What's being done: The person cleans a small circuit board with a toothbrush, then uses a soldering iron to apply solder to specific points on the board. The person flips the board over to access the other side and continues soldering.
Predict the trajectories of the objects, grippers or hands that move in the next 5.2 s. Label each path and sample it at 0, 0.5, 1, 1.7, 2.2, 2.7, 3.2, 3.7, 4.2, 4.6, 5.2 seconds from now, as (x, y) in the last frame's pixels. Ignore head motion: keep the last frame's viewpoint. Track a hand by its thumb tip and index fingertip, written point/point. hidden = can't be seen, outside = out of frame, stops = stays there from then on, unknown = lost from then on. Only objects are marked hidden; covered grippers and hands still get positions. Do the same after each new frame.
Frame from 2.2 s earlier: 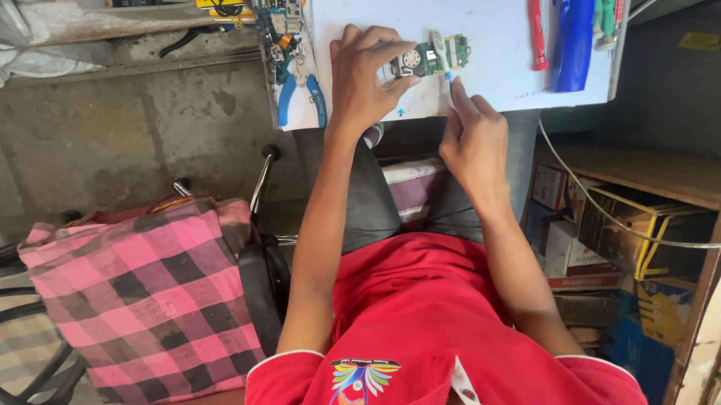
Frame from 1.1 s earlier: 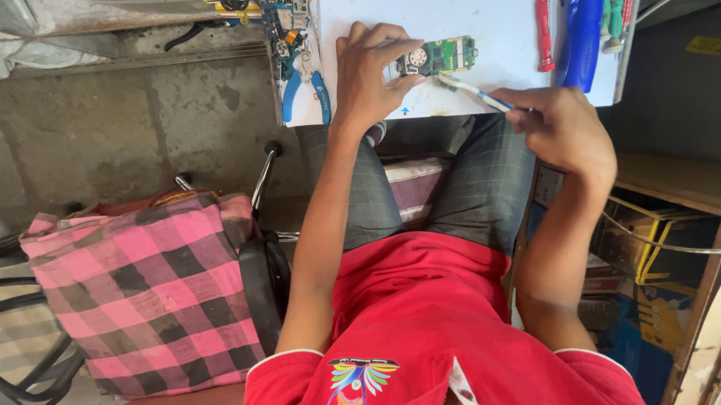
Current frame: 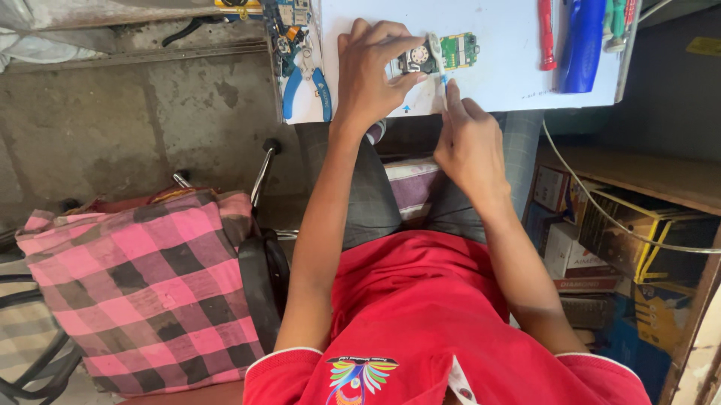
blue and white toothbrush: (445, 81) (441, 74) (446, 76) (450, 91) (457, 73) (463, 71) (472, 70) (474, 72) (480, 89) (466, 87) (468, 86)
left hand: (422, 80)/(423, 41) (421, 80)/(421, 41) (420, 80)/(420, 42) (421, 80)/(420, 43) (421, 82)/(420, 44) (420, 81)/(418, 44) (420, 81)/(419, 45) (420, 82)/(419, 45) (419, 83)/(419, 46) (422, 84)/(417, 49) (423, 86)/(417, 54)
right hand: (449, 119)/(452, 83) (447, 114)/(450, 76) (455, 114)/(455, 78) (456, 124)/(458, 89) (460, 110)/(462, 73) (468, 111)/(470, 73) (477, 111)/(480, 74) (480, 110)/(483, 73) (476, 121)/(487, 89) (457, 116)/(468, 95) (458, 111)/(469, 96)

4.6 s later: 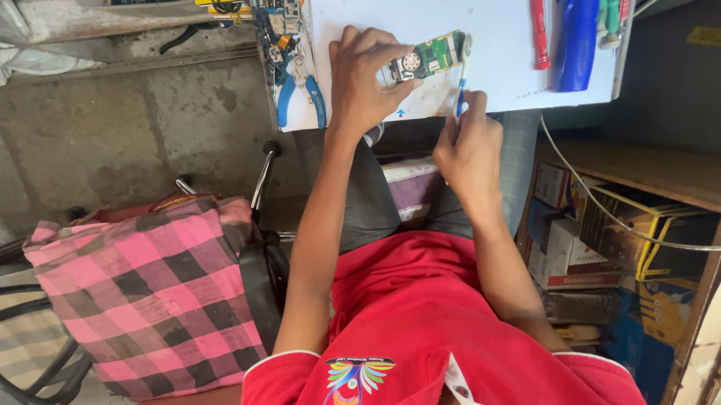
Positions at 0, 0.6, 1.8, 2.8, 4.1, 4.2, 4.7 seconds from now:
small green phone circuit board with display: (426, 58) (428, 60) (428, 58) (417, 36) (426, 49) stops
blue and white toothbrush: (462, 87) (464, 85) (449, 124) (465, 128) (460, 84) (482, 75) (459, 84)
left hand: (417, 84)/(411, 49) (419, 87)/(411, 55) (417, 83)/(408, 53) (412, 68)/(402, 25) (411, 77)/(408, 39) (410, 76)/(406, 39) (411, 73)/(412, 30)
right hand: (454, 115)/(464, 94) (455, 111)/(465, 95) (450, 144)/(460, 123) (461, 150)/(464, 130) (465, 111)/(472, 79) (473, 109)/(481, 78) (461, 113)/(466, 83)

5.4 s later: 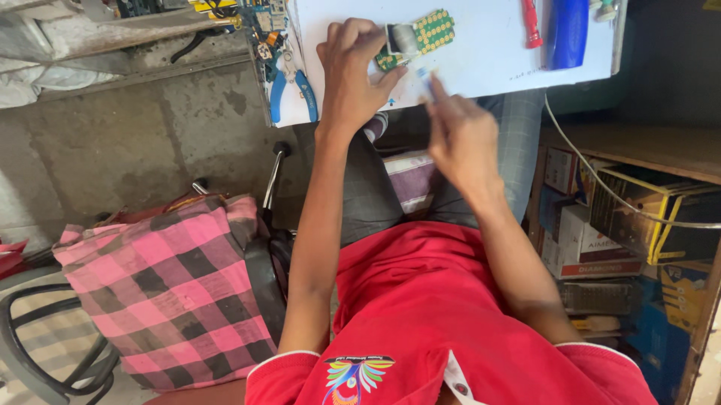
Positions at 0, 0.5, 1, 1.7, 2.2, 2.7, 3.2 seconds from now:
small green phone circuit board with display: (416, 39) (408, 40) (414, 42) (419, 40) (418, 38) (404, 23) (407, 25)
blue and white toothbrush: (426, 77) (429, 82) (423, 75) (408, 91) (431, 93) (510, 23) (500, 2)
left hand: (400, 73)/(394, 33) (406, 73)/(386, 24) (407, 73)/(389, 33) (406, 71)/(381, 21) (408, 69)/(389, 23) (414, 54)/(382, 36) (442, 49)/(384, 31)
right hand: (436, 109)/(437, 76) (434, 112)/(435, 79) (437, 107)/(431, 73) (427, 111)/(422, 84) (450, 113)/(447, 86) (514, 51)/(522, 15) (494, 33)/(519, 9)

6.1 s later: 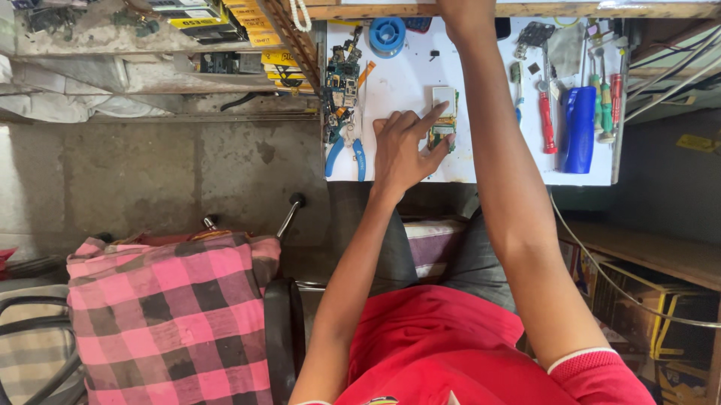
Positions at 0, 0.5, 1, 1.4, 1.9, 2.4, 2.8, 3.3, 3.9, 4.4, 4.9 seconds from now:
thin metal hand tool: hidden hidden hidden (516, 111) (481, 122) (503, 114) (480, 130) (478, 137) (473, 139) stops
left hand: (451, 137)/(446, 103) (449, 138)/(445, 103) (447, 139)/(437, 96) (442, 157)/(442, 102) (471, 156)/(442, 104) (457, 157)/(454, 101) (456, 149)/(449, 109) stops

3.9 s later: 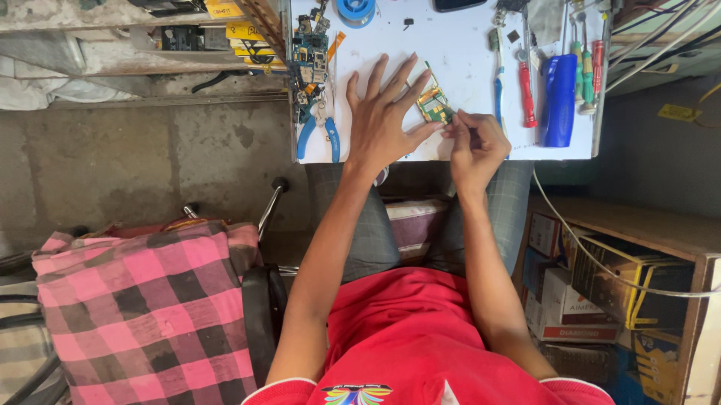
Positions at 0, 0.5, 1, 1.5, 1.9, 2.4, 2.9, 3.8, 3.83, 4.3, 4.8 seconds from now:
thin metal hand tool: (454, 115) (454, 115) (453, 116) (448, 125) stops
right hand: (460, 119)/(458, 113) (458, 118)/(457, 117) (458, 119)/(457, 116) (448, 128)/(447, 123) (446, 130)/(446, 127) (445, 129)/(445, 126) (445, 121)/(446, 120) (448, 120)/(449, 120) (446, 122)/(448, 121) (452, 122)/(453, 122) (446, 123)/(448, 123)

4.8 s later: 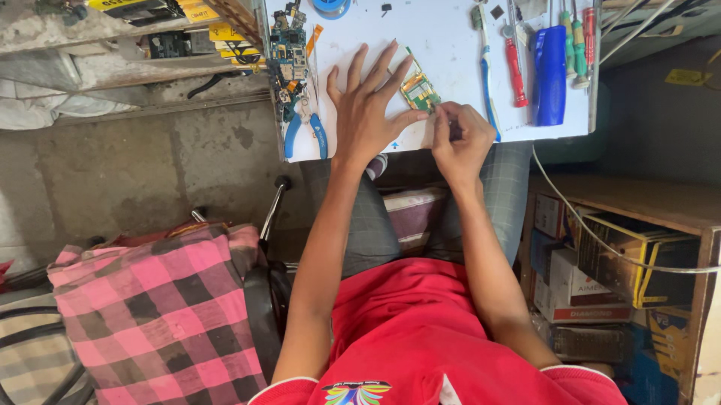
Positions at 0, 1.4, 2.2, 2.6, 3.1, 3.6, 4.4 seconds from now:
left hand: (426, 118)/(409, 60) (412, 117)/(388, 71) (413, 116)/(395, 88) stops

